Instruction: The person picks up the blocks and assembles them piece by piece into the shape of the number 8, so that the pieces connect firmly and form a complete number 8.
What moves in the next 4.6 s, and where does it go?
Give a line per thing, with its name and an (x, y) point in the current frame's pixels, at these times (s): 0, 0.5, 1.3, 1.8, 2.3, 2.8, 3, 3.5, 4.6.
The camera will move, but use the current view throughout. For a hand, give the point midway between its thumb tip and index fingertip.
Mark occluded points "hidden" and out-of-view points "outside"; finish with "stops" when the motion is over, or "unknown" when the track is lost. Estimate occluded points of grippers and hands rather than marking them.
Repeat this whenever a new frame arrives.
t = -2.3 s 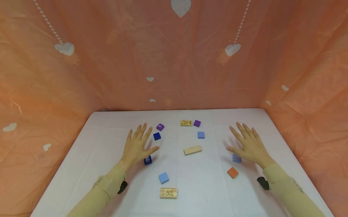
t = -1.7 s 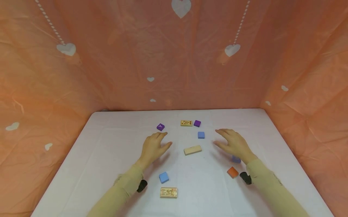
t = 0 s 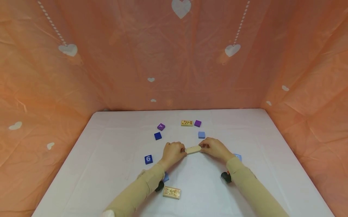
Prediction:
right hand: (198, 149) (198, 149) (197, 147) (200, 135) (201, 134) (202, 137) (202, 138) (202, 141) (203, 142)

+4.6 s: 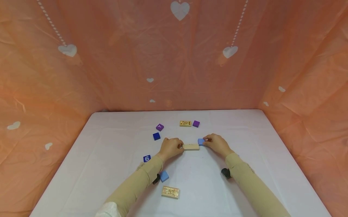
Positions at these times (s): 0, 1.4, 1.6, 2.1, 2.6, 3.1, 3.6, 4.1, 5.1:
plain dark blue square tile: (157, 136) (157, 136) (157, 136) (157, 136) (157, 136) (157, 136) (158, 137) (166, 138) (178, 141)
left hand: (181, 147) (181, 148) (179, 147) (166, 138) (155, 136) (152, 137) (154, 137) (161, 139) (174, 141)

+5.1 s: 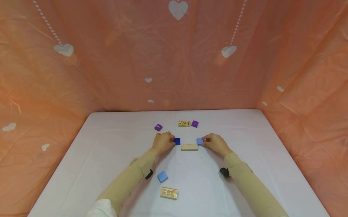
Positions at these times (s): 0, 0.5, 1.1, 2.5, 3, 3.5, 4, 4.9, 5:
right hand: (200, 142) (200, 142) (200, 142) (200, 140) (207, 141) (218, 146) (231, 155) (234, 159) (233, 159)

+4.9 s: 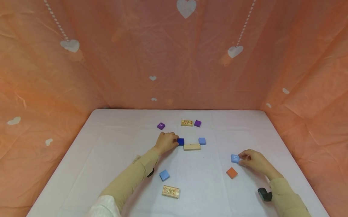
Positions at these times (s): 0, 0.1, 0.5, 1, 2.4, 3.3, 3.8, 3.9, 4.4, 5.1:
light blue tile with number 5: (235, 159) (234, 159) (227, 156) (218, 154) (205, 153) stops
left hand: (177, 141) (176, 141) (176, 142) (177, 142) (177, 142) (175, 143) (169, 144) (167, 146) (151, 156) (142, 161)
right hand: (237, 160) (236, 160) (229, 157) (218, 155) (206, 153) stops

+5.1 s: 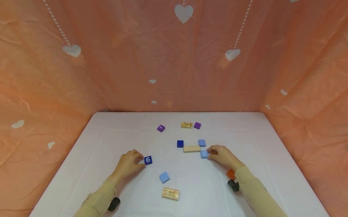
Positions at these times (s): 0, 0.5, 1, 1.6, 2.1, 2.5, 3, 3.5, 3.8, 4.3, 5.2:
dark blue tile with number 6: (148, 160) (148, 160) (150, 160) (161, 159) (173, 157) (177, 156) (180, 156) stops
left hand: (142, 162) (142, 162) (144, 161) (156, 159) (168, 157) (172, 156) (175, 156) stops

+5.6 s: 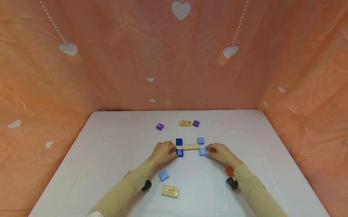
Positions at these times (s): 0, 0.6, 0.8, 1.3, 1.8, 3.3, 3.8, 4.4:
orange square tile: (230, 171) (230, 171) (230, 171) (230, 171) (230, 172) (212, 164) (206, 162) (203, 160)
right hand: (204, 153) (208, 154) (213, 158) (228, 168) (230, 170) (212, 164) (206, 162) (203, 162)

